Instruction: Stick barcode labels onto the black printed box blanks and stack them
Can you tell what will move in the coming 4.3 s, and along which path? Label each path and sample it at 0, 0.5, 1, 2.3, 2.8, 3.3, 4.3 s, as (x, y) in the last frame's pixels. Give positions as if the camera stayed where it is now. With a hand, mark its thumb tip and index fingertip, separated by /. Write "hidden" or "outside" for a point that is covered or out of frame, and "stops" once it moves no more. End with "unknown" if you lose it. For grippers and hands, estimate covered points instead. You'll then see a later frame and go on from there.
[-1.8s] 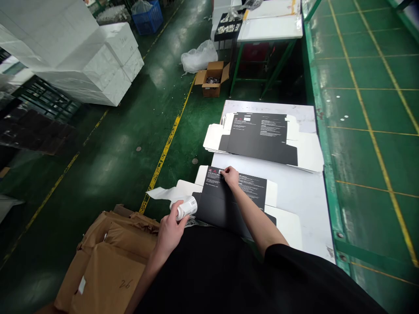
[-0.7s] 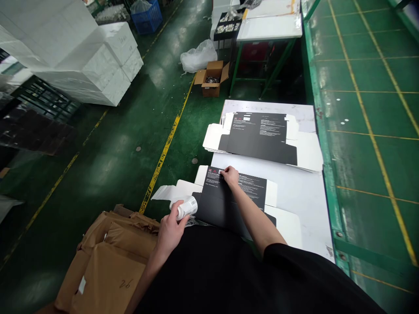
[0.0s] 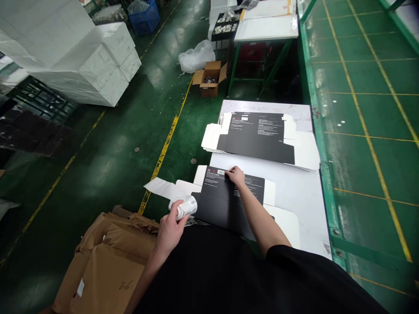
roll of barcode labels: (187, 207) (186, 208) (188, 209) hidden hidden (193, 206) (207, 205)
black printed box blank: (229, 204) (229, 204) (229, 204) (239, 182) (260, 140) (263, 133) (267, 135)
small white barcode label: (221, 172) hidden hidden (236, 138) (240, 123) (247, 114) (255, 114)
right hand: (226, 172)/(231, 172) (224, 159)/(220, 165) (219, 160)/(216, 166) (245, 142)/(243, 132) (232, 159)/(240, 152) (233, 146)/(241, 139) (220, 207)/(212, 195)

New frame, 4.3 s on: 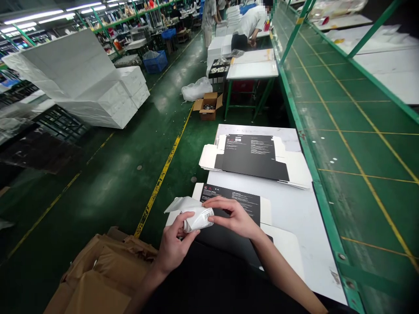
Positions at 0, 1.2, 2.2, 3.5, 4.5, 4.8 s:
roll of barcode labels: (199, 219) (194, 216) (193, 215) (192, 217) (189, 219) (184, 220)
small white barcode label: hidden hidden hidden (203, 212) (220, 193) (219, 189)
left hand: (197, 230)/(194, 215) (193, 227)/(191, 213) (193, 224)/(190, 209) (192, 226)/(190, 208) (184, 217)/(179, 205) (182, 220)/(174, 207)
right hand: (210, 220)/(204, 208) (206, 210)/(201, 207) (206, 210)/(206, 213) (205, 212)/(205, 215) (220, 194)/(223, 195) (218, 189)/(222, 189)

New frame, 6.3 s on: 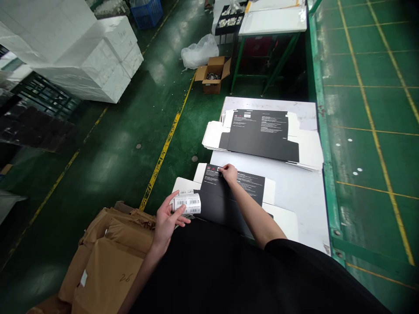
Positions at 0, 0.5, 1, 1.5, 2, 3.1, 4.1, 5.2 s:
roll of barcode labels: (187, 204) (187, 203) (186, 202) (187, 203) (189, 201) (186, 202) (191, 200) (205, 202)
black printed box blank: (232, 201) (232, 201) (232, 201) (232, 201) (234, 202) (258, 135) (265, 133) (265, 133)
small white barcode label: (219, 169) (220, 169) (221, 169) (222, 169) (222, 169) (244, 117) (253, 111) (253, 111)
left hand: (185, 203)/(178, 191) (186, 203)/(179, 191) (186, 203)/(179, 191) (186, 204)/(178, 191) (188, 201)/(181, 190) (186, 200)/(175, 191) (189, 199)/(182, 188) (205, 212)/(198, 194)
right hand: (219, 169)/(223, 170) (220, 169)/(223, 170) (226, 169)/(232, 167) (223, 157)/(220, 162) (232, 181)/(234, 170) (244, 147)/(255, 141) (197, 193)/(192, 172) (211, 211)/(203, 192)

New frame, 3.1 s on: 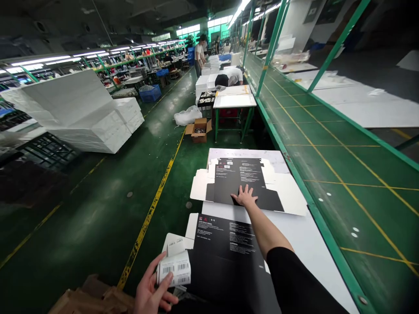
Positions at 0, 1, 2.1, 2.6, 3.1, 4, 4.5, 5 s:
roll of barcode labels: (175, 270) (180, 266) (193, 269) (188, 267) (186, 266) (183, 269) (180, 265) (179, 263)
left hand: (173, 268)/(163, 254) (177, 265)/(171, 250) (194, 284)/(187, 257) (190, 281)/(187, 254) (189, 278)/(189, 254) (188, 280)/(189, 257) (186, 275)/(186, 254) (185, 275)/(186, 254)
right hand: (233, 194)/(241, 187) (185, 256)/(181, 228) (198, 282)/(191, 255) (194, 272)/(185, 260) (193, 274)/(185, 258) (193, 265)/(186, 263) (192, 263)/(183, 258) (191, 259)/(190, 262)

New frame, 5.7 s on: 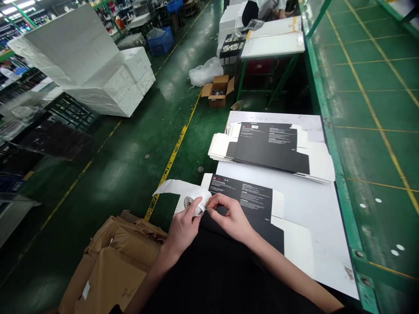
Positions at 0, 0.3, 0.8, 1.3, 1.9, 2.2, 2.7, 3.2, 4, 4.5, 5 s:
small white barcode label: (206, 208) (206, 208) (214, 196) (227, 181) (226, 180) (226, 180) (227, 180) (226, 180) (227, 180) (227, 179) (232, 174)
left hand: (199, 212)/(202, 198) (198, 212)/(201, 197) (195, 210)/(193, 197) (193, 208)/(186, 197) (192, 209)/(185, 199) (191, 209)/(185, 199) (191, 209)/(185, 199) (192, 209)/(185, 199) stops
right hand: (210, 208)/(210, 212) (210, 208)/(210, 212) (219, 196)/(218, 198) (226, 181)/(231, 183) (225, 180)/(230, 181) (225, 180)/(229, 181) (225, 180)/(229, 180) (225, 179)/(229, 181) (222, 174)/(223, 176) (235, 169)/(237, 173) (237, 187)/(240, 178)

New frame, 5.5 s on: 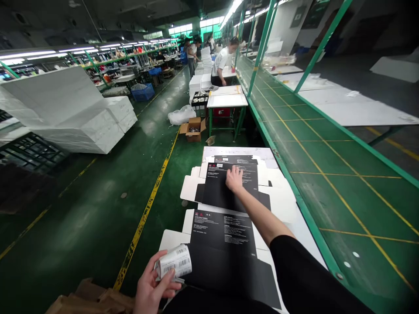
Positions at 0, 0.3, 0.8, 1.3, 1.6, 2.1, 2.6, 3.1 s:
roll of barcode labels: (174, 263) (175, 262) (176, 265) (176, 263) (179, 263) (177, 263) (186, 255) (183, 259)
black printed box blank: (230, 188) (231, 184) (233, 179) (237, 181) (238, 163) (237, 177) (230, 182) (230, 182)
left hand: (175, 265)/(165, 252) (177, 264)/(166, 252) (176, 267)/(166, 254) (178, 265)/(168, 252) (180, 265)/(170, 252) (177, 265)/(169, 252) (185, 267)/(179, 247) (183, 276)/(179, 257)
right hand: (227, 180)/(228, 172) (211, 202)/(222, 189) (222, 203)/(222, 189) (228, 182)/(224, 176) (230, 170)/(227, 163) (215, 192)/(218, 185) (193, 262)/(186, 242) (197, 256)/(190, 245)

